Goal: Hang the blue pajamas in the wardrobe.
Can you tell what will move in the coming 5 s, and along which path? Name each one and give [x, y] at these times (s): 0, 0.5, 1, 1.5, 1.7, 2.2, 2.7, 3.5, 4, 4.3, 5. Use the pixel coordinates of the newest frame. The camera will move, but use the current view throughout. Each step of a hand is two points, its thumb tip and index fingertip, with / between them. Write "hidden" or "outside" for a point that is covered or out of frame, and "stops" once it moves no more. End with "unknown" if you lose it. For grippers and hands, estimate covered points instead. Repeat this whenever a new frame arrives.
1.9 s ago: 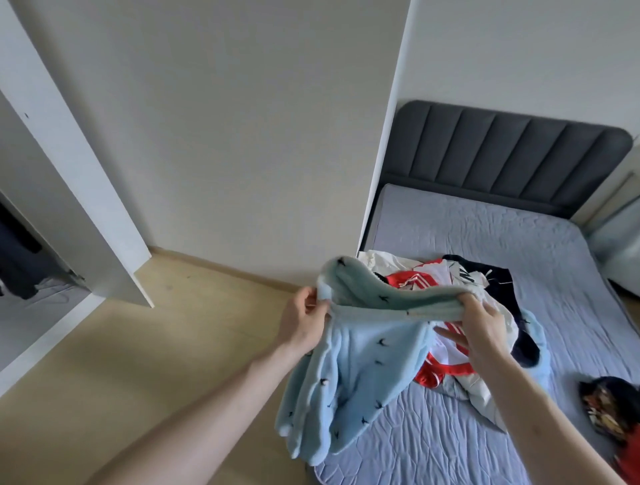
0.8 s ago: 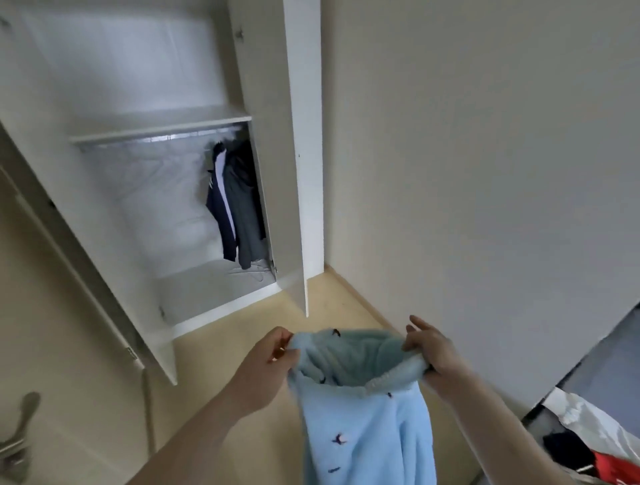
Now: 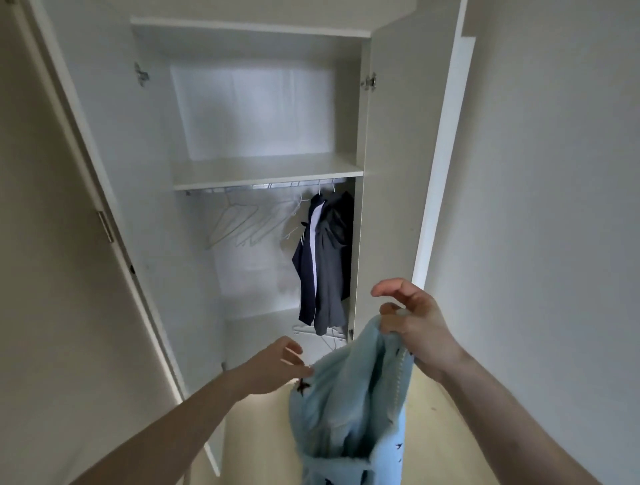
light blue fleece pajama top: [355, 410] [323, 294] [276, 256] [248, 249] [250, 246] [262, 238] [261, 239] [251, 270] [260, 299] [274, 328] [320, 360]
white wire hanger: hidden [290, 214] [290, 214] [290, 214] [290, 214] [289, 216] [299, 210] [307, 237] [327, 278] [348, 301] [363, 358]
left hand: [314, 373]/[304, 357] [277, 256]/[284, 261] [263, 212]/[267, 223] [239, 213]/[242, 220] [236, 212]/[238, 218] [241, 210]/[245, 215] [245, 210]/[249, 214] [253, 235]/[254, 240] [266, 256]/[255, 261] [273, 266]/[265, 274] [348, 240]/[352, 257]
right hand: [382, 330]/[372, 298] [352, 256]/[340, 238] [313, 240]/[304, 234] [287, 223]/[293, 223] [285, 218]/[291, 220] [285, 220]/[284, 225] [295, 219]/[293, 222] [310, 266]/[305, 255] [360, 291]/[351, 296] [399, 324]/[390, 335] [430, 386]/[417, 396]

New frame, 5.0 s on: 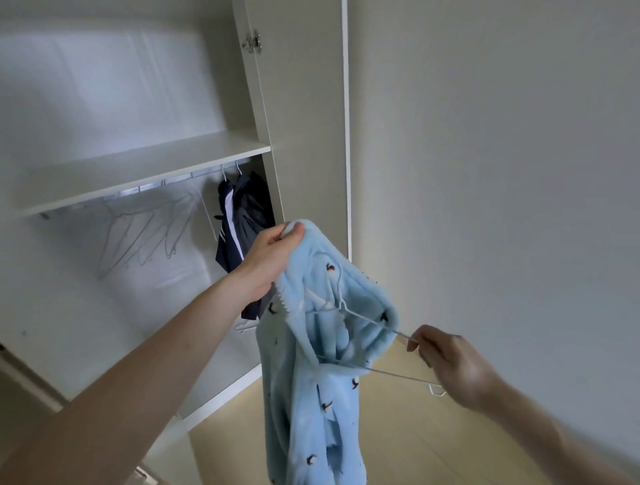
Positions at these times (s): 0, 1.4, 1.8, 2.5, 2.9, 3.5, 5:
light blue fleece pajama top: [315, 360] [351, 311] [349, 329] [355, 315] [355, 324] [344, 343] [315, 345]
white wire hanger: [352, 338] [432, 261] [394, 252] [373, 228] [381, 197] [355, 256] [287, 220]
left hand: [305, 223]/[312, 239] [352, 199]/[317, 204] [309, 203]/[276, 208] [276, 194]/[264, 205] [276, 192]/[264, 210] [267, 230]/[261, 237] [244, 257]/[262, 253]
right hand: [422, 340]/[415, 354] [411, 326]/[407, 334] [464, 312]/[468, 317] [493, 303]/[486, 288] [489, 303]/[485, 292] [504, 283]/[501, 278] [378, 282]/[404, 303]

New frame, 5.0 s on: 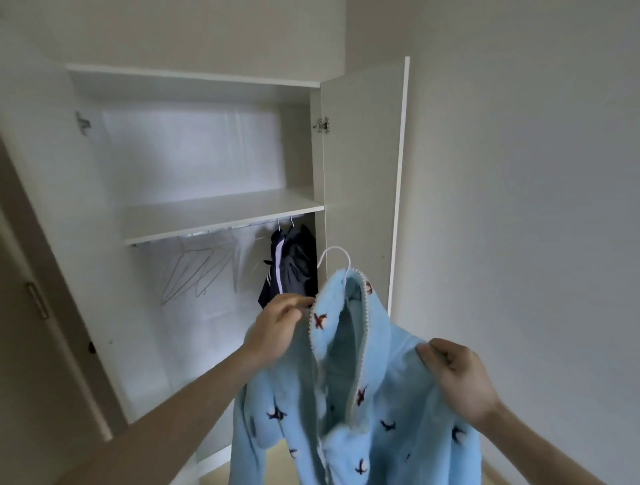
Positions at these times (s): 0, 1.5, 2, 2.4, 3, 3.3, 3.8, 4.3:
light blue fleece pajama top: [355, 400] [286, 319] [275, 303] [276, 304] [272, 297] [266, 292] [264, 292] [274, 296]
white wire hanger: [342, 280] [271, 233] [267, 228] [265, 230] hidden hidden hidden hidden
left hand: [301, 307]/[317, 305] [248, 276]/[243, 273] [242, 261]/[240, 258] [242, 262]/[245, 261] [235, 272]/[237, 269] [233, 273]/[235, 270] [235, 276]/[236, 272] [239, 274]/[242, 270]
right hand: [419, 347]/[444, 372] [295, 283]/[298, 289] [284, 270]/[284, 276] [280, 267]/[283, 276] [273, 255]/[274, 258] [271, 246]/[271, 250] [271, 242]/[270, 248] [274, 255]/[275, 260]

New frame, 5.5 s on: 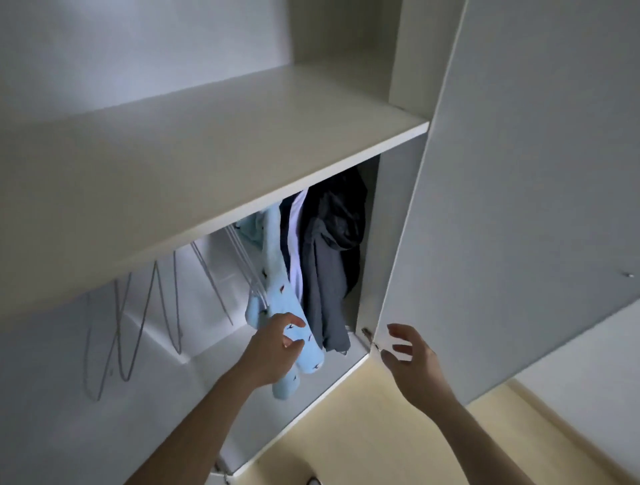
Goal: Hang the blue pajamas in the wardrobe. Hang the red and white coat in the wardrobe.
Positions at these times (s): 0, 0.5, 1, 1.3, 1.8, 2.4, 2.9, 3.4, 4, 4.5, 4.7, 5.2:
left hand: [301, 341]/[305, 328] outside outside unknown
right hand: [387, 353]/[390, 329] outside unknown

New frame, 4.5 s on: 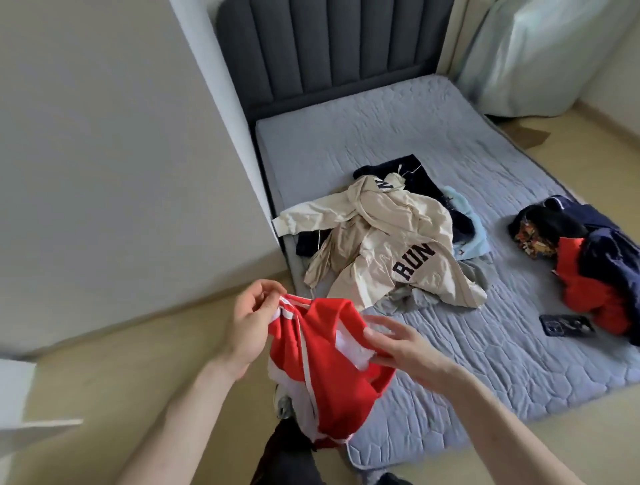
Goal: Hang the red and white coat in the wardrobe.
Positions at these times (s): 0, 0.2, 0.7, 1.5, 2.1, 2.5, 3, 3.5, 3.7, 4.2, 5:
red and white coat: [325, 365] [305, 378] [282, 383] [153, 456] outside outside outside outside outside hidden hidden
left hand: [274, 294]/[283, 297] [222, 320]/[231, 322] [272, 471]/[245, 443] outside outside outside outside unknown
right hand: [359, 336]/[357, 332] [336, 337]/[364, 350] [180, 374]/[221, 396] outside outside outside outside outside outside outside outside

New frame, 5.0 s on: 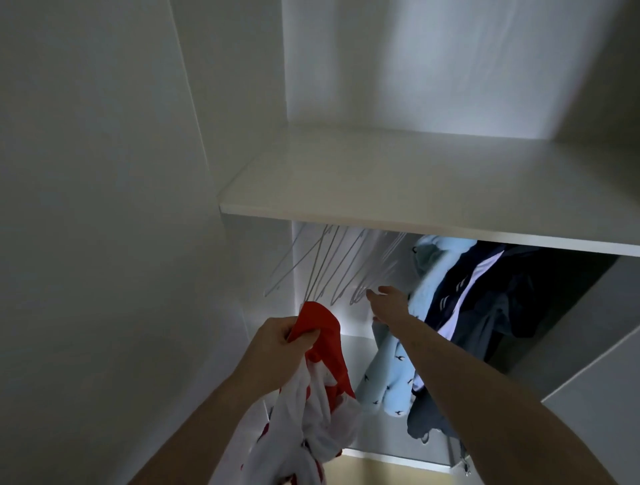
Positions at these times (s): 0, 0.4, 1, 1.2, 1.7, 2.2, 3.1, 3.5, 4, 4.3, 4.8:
red and white coat: [300, 405] [304, 371] [299, 371] [297, 371] [293, 380] [292, 386] [304, 443] outside outside outside outside
white wire hanger: [385, 265] [385, 265] [357, 268] [360, 269] [387, 273] [414, 273] [463, 374] outside outside outside outside
left hand: [315, 326]/[301, 351] [303, 305]/[290, 329] [305, 301]/[294, 323] [303, 302]/[294, 323] [303, 305]/[300, 326] [304, 305]/[299, 326] [320, 339]/[320, 353] [345, 383]/[340, 400] [417, 446]/outside [457, 455]/outside [441, 399]/[421, 457]
right hand: [368, 288]/[379, 287] [367, 273]/[380, 276] [357, 278]/[352, 275] [361, 277]/[357, 276] [387, 281]/[379, 283] [417, 276]/[406, 283] [508, 427]/[497, 440] outside unknown

